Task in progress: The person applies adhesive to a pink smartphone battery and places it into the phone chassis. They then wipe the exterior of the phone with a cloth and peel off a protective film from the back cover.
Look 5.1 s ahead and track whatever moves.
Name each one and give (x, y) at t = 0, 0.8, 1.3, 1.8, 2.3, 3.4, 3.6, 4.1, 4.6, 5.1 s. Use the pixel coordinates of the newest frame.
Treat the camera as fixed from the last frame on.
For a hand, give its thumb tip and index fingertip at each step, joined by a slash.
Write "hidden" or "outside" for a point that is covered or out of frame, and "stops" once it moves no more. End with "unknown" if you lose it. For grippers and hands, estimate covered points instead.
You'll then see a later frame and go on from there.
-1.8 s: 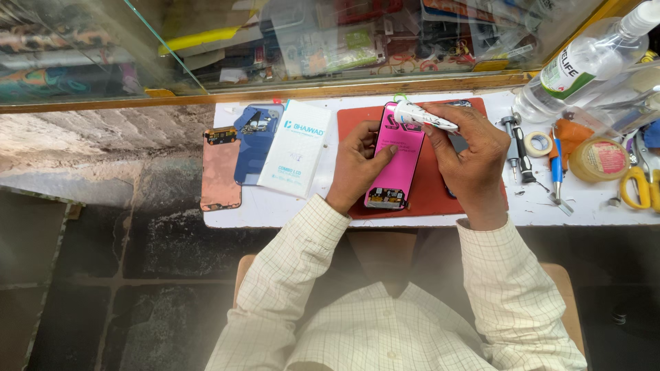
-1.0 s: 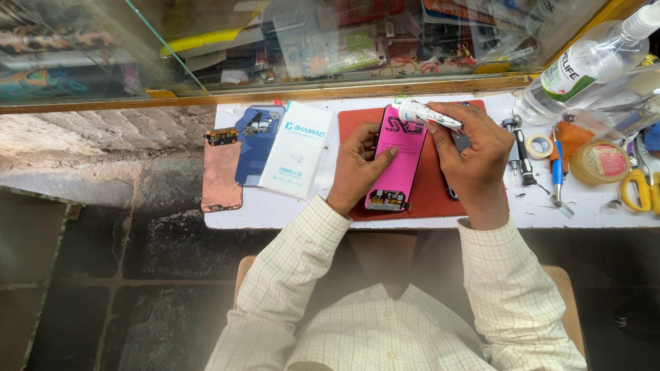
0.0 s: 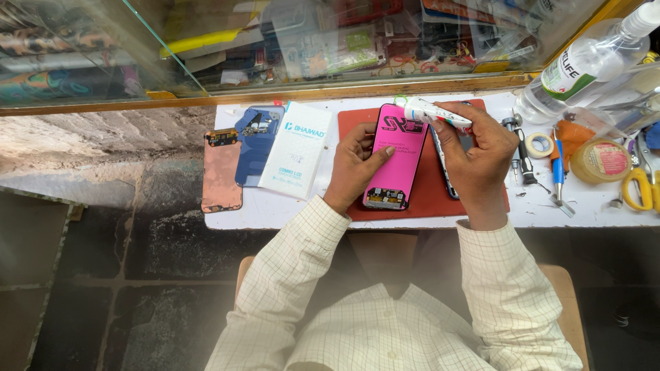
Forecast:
pink phone screen panel: (394, 158) (394, 158) (391, 155) (381, 147) (386, 149) (387, 152) (386, 150) (382, 143) stops
white glue tube: (434, 113) (428, 116) (470, 116) (468, 141) (434, 115) (419, 108) (442, 105) (462, 112) (445, 110) (435, 110)
left hand: (393, 149)/(390, 130) (394, 150)/(390, 132) (387, 136)/(382, 121) (364, 86)/(367, 113) (382, 115)/(380, 103) (386, 116)/(382, 105) (383, 118)/(379, 105) (371, 115)/(368, 102) stops
right hand: (433, 118)/(444, 103) (429, 121)/(438, 107) (477, 126)/(480, 115) (477, 147)/(477, 141) (433, 127)/(446, 107) (419, 115)/(428, 96) (443, 120)/(454, 101) (460, 122)/(475, 106) (443, 119)/(457, 104) (434, 115)/(443, 102)

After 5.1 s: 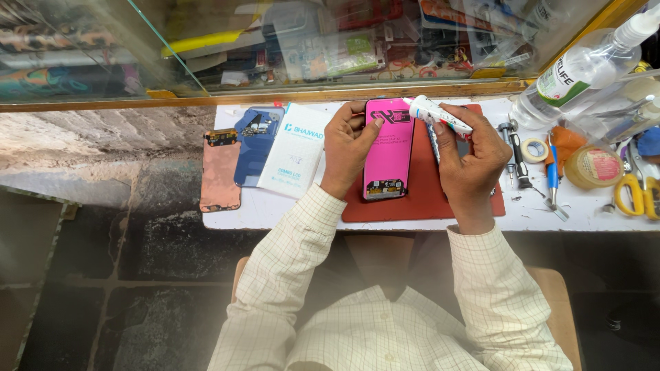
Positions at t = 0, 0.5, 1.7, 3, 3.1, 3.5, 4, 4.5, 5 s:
white glue tube: (438, 115) (439, 114) (462, 198) (377, 291) (374, 295) (363, 296) (309, 290) stops
left hand: (379, 120)/(376, 106) (381, 121)/(378, 107) (380, 129)/(369, 131) (331, 272)/(336, 296) (336, 279)/(337, 301) (370, 315)/(380, 285) (296, 281)/(319, 253) (296, 273)/(325, 264) (298, 276)/(324, 265)
right hand: (437, 121)/(446, 108) (436, 120)/(446, 107) (481, 208)/(470, 194) (388, 313)/(385, 286) (385, 316)/(381, 289) (369, 313)/(370, 284) (383, 291)/(377, 275) (436, 282)/(431, 269) (475, 291)/(474, 285)

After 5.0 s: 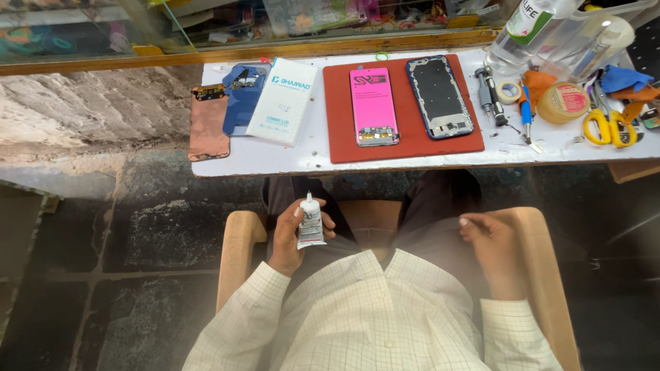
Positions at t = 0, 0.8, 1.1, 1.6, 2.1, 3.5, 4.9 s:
white glue tube: (310, 223) (296, 217) (289, 209) (287, 206) (359, 153) (386, 143) (397, 104)
small white tube cap: hidden hidden hidden (200, 45) (427, 113) (416, 114) (428, 83)
left hand: (297, 209)/(321, 203) (292, 208)/(312, 201) (285, 204)/(306, 197) (283, 201)/(300, 192) (356, 143)/(373, 132) (384, 137)/(402, 125) (394, 104)/(412, 97)
right hand: (463, 224)/(462, 220) (220, 76)/(216, 69) (209, 72)/(207, 72) (201, 50)/(192, 36) (430, 117)/(434, 103) (419, 114)/(421, 103) (432, 85)/(434, 71)

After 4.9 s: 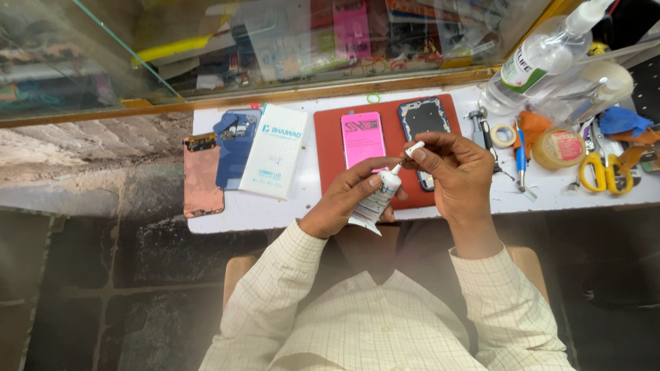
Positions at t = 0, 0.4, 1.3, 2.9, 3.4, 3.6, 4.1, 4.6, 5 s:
white glue tube: (376, 200) (377, 198) (373, 193) (603, 131) stops
small white tube cap: (415, 149) (414, 149) (397, 177) hidden hidden hidden hidden hidden hidden
left hand: (378, 176)/(398, 161) (379, 175)/(399, 161) (386, 188)/(393, 151) (327, 211)/(321, 213) (321, 246)/(368, 219) (357, 252)/(359, 244) (356, 221)/(327, 189) (364, 215)/(335, 181) (368, 209)/(343, 178)
right hand: (418, 153)/(421, 136) (417, 154)/(421, 137) (395, 172)/(407, 187) (606, 143)/(589, 142) (328, 320)/(328, 254) (347, 276)/(354, 235) (405, 163)/(468, 120) (410, 157)/(473, 114) (433, 150)/(485, 120)

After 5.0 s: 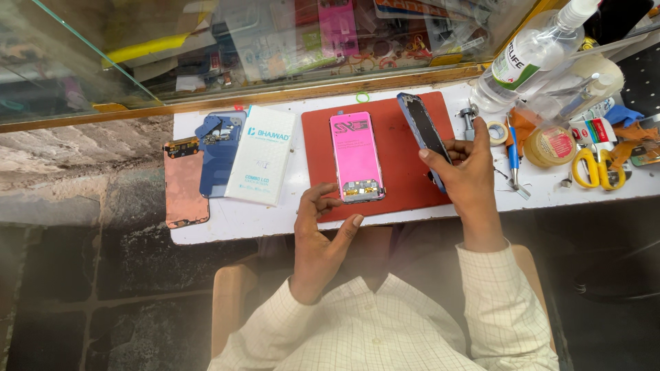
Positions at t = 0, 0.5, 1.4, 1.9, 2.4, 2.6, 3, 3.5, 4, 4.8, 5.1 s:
small orange cloth: (522, 123) (522, 123) (523, 117) (538, 110) (461, 150) (446, 152) (416, 154) (386, 155) (404, 122) (409, 114) (408, 113)
grey precision screwdriver: (468, 126) (468, 126) (468, 126) (468, 126) (468, 126) (468, 126) (468, 126) (482, 127) (525, 109) (465, 104) (462, 104)
left hand: (360, 217)/(334, 186) (365, 196)/(342, 170) (346, 188)/(328, 166) (350, 191)/(333, 168) (428, 178)/(415, 145) (418, 157)/(422, 151) (411, 156)/(415, 150) (382, 146)/(381, 139) (404, 112)/(401, 112) (403, 100)/(401, 98) (400, 100)/(400, 98)
right hand: (425, 153)/(478, 120) (422, 160)/(489, 121) (531, 126)/(531, 120) (549, 113)/(551, 112) (467, 153)/(486, 128) (438, 158)/(457, 130) (430, 175)/(429, 157) (469, 141)/(481, 132) (497, 115)/(503, 110) (435, 113)/(444, 101) (434, 114)/(442, 102)

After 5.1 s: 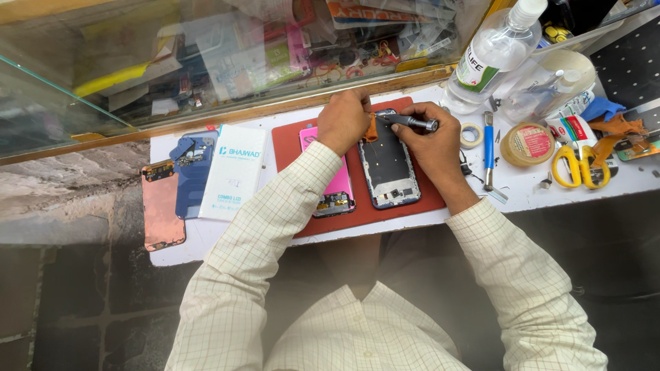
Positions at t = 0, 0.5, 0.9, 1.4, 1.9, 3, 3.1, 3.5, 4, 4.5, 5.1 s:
pink phone screen panel: (335, 177) (335, 177) (335, 177) (335, 177) (335, 177) (335, 177) (335, 177) (321, 176) (328, 166) (322, 152) (287, 197)
small orange cloth: (370, 128) (371, 129) (372, 128) (401, 120) (510, 120) (477, 145) stops
grey precision screwdriver: (409, 121) (406, 122) (407, 122) (436, 129) (537, 136) (465, 151) stops
left hand: (365, 113)/(364, 112) (366, 114)/(365, 112) (369, 114)/(366, 113) (398, 108)/(395, 100) (358, 181)/(355, 164) (292, 174)/(285, 164) (295, 169)/(285, 161) (296, 159)/(284, 154) (314, 153)/(301, 149) (314, 152)/(310, 150) (342, 244)/(332, 242)
right hand: (395, 127)/(402, 115) (394, 127)/(400, 115) (396, 127)/(401, 116) (425, 131)/(431, 111) (526, 132)/(526, 117) (353, 180)/(356, 161) (350, 180)/(355, 160) (348, 173)/(351, 157) (344, 178)/(349, 157) (365, 170)/(373, 137) (366, 246)/(349, 215)

